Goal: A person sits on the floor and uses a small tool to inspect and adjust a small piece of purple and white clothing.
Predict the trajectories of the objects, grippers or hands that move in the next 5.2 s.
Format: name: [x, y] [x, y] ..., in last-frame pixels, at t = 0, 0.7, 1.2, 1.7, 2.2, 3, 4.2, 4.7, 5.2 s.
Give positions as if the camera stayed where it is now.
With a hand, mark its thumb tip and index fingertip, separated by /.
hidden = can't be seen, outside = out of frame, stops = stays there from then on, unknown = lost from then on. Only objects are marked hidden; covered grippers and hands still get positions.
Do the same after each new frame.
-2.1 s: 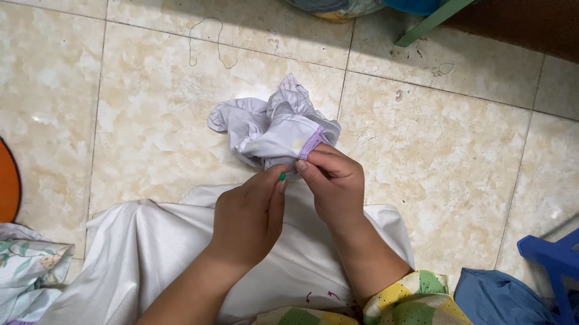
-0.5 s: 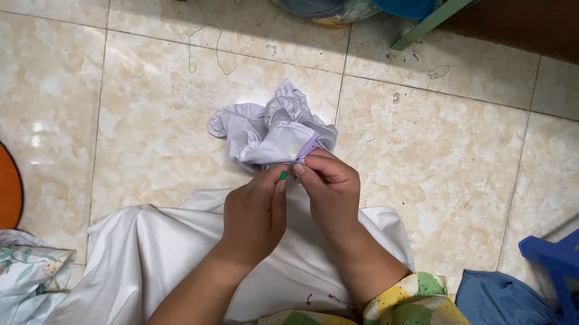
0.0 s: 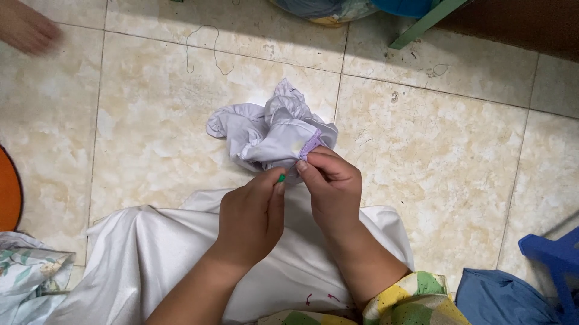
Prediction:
purple and white child's garment: [277, 134] [279, 133] [274, 138] [274, 135] [276, 135] [277, 135] [276, 135] [277, 134] [278, 147]
green-handled seam ripper: [281, 179] [280, 179] [275, 174] [277, 180] [279, 178] [280, 178] [253, 165] [258, 171] [239, 173]
left hand: [279, 180]/[290, 171] [278, 183]/[290, 171] [273, 179]/[284, 165] [276, 187]/[283, 169] [278, 185]/[283, 169] [278, 186]/[281, 172] [250, 176]/[258, 158] [273, 173]/[278, 162] [260, 174]/[262, 172]
right hand: [298, 162]/[297, 163] [300, 161]/[298, 159] [294, 167]/[291, 166] [295, 169]/[294, 163] [296, 169]/[296, 161] [298, 169]/[297, 160] [292, 168]/[290, 163] [277, 175]/[275, 172] [290, 172]/[288, 175]

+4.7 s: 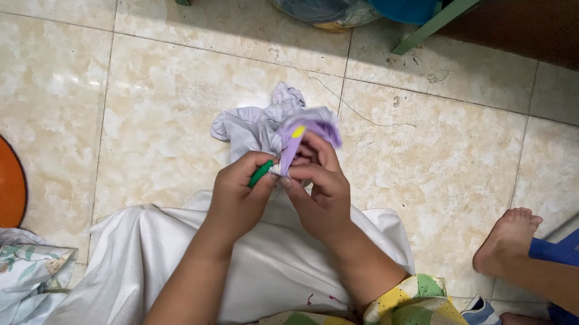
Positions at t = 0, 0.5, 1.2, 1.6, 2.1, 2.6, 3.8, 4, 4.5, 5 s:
purple and white child's garment: [280, 135] [281, 149] [289, 160] stops
green-handled seam ripper: [261, 172] [243, 173] [233, 177] [276, 198] [274, 195] [274, 194] [273, 190] [260, 186] [276, 191] [276, 190]
left hand: [276, 174]/[281, 163] [264, 175]/[265, 173] [258, 179]/[244, 155] [275, 207]/[277, 189] [273, 202]/[274, 189] [271, 201]/[272, 188] [269, 197]/[281, 190] [256, 195]/[264, 183] [274, 198]/[278, 188] [274, 197]/[277, 186]
right hand: [280, 176]/[278, 173] [293, 173]/[291, 176] [294, 183]/[292, 179] [298, 185]/[295, 177] [298, 183]/[295, 176] [299, 184]/[295, 178] [296, 190]/[296, 186] [305, 180]/[303, 175] stops

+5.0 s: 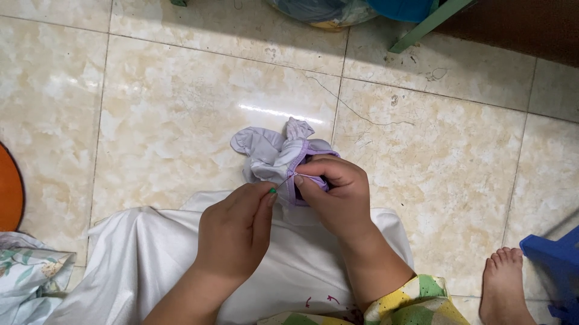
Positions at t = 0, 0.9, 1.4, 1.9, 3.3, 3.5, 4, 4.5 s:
green-handled seam ripper: [272, 191] [275, 182] [255, 161] [171, 131] [268, 201] [268, 200] [270, 198] [286, 202]
left hand: [270, 198]/[274, 187] [279, 187]/[278, 177] [254, 168]/[259, 154] [169, 134]/[169, 110] [275, 203]/[280, 190] [274, 204]/[280, 191] [275, 200]/[281, 190] [314, 210]/[289, 193]
right hand: [299, 181]/[298, 173] [283, 182]/[285, 187] [272, 186]/[282, 197] [280, 203]/[277, 193] [303, 184]/[299, 176] [307, 183]/[302, 175] [304, 186]/[300, 176] [310, 162]/[307, 162]

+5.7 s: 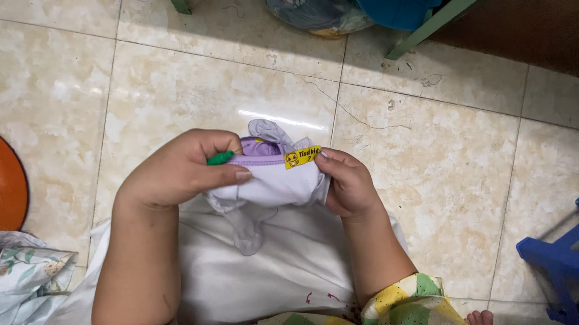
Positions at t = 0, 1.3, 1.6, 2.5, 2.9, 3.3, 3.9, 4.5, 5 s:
purple and white child's garment: [270, 179] [290, 156] [282, 163] [281, 155] stops
green-handled seam ripper: [221, 158] [309, 237] [244, 182] [279, 190] [275, 187] [271, 188] [272, 184] [256, 188] [268, 184]
left hand: [243, 178]/[239, 175] [308, 245]/[324, 221] [274, 181]/[270, 158] [281, 198]/[281, 184] [274, 193]/[276, 178] [274, 190]/[274, 176] [272, 186]/[272, 173] [262, 187]/[260, 175] [269, 186]/[270, 170]
right hand: [321, 162]/[304, 155] [376, 137]/[316, 135] [304, 188]/[296, 164] [317, 173]/[306, 162] [315, 174]/[306, 163] [311, 175]/[303, 165] [314, 171]/[306, 159] stops

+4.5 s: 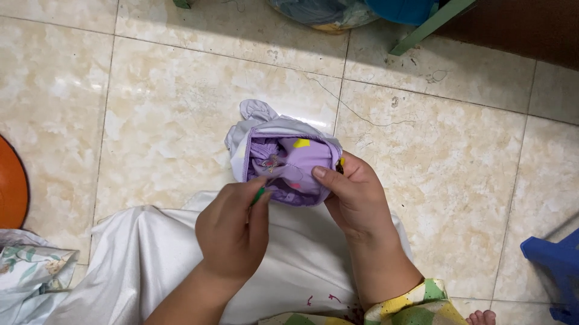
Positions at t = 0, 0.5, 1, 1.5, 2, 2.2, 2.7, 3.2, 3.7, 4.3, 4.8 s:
green-handled seam ripper: [260, 193] [272, 188] stops
left hand: [265, 192]/[264, 179] [272, 190]/[274, 174] [273, 188]/[275, 172] [274, 187]/[276, 171] [275, 187]/[275, 173] [274, 188]/[276, 172] [269, 189]/[270, 177] [273, 187]/[273, 172] stops

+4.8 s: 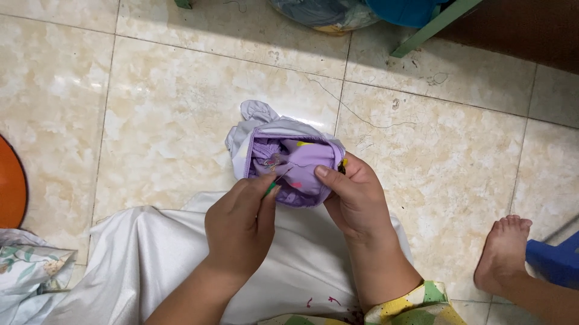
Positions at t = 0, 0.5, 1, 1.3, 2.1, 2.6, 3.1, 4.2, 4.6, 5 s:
green-handled seam ripper: [271, 187] [258, 194] [271, 183] [271, 182] [269, 182] [270, 185] [258, 185] [266, 180] [273, 186] [266, 191]
left hand: [273, 188]/[275, 174] [269, 192]/[267, 177] [271, 187]/[273, 168] [270, 186]/[272, 170] [270, 186]/[271, 169] [269, 187]/[273, 170] [259, 189]/[260, 171] [291, 184]/[285, 164] [293, 179]/[290, 184] [276, 195]/[277, 177]
right hand: [322, 173]/[312, 158] [319, 173]/[310, 159] [324, 171]/[315, 155] [322, 171]/[313, 155] [325, 170]/[313, 150] [324, 170]/[313, 152] [324, 171]/[312, 153] [332, 168]/[315, 147] [316, 171]/[300, 167] [317, 172]/[307, 158]

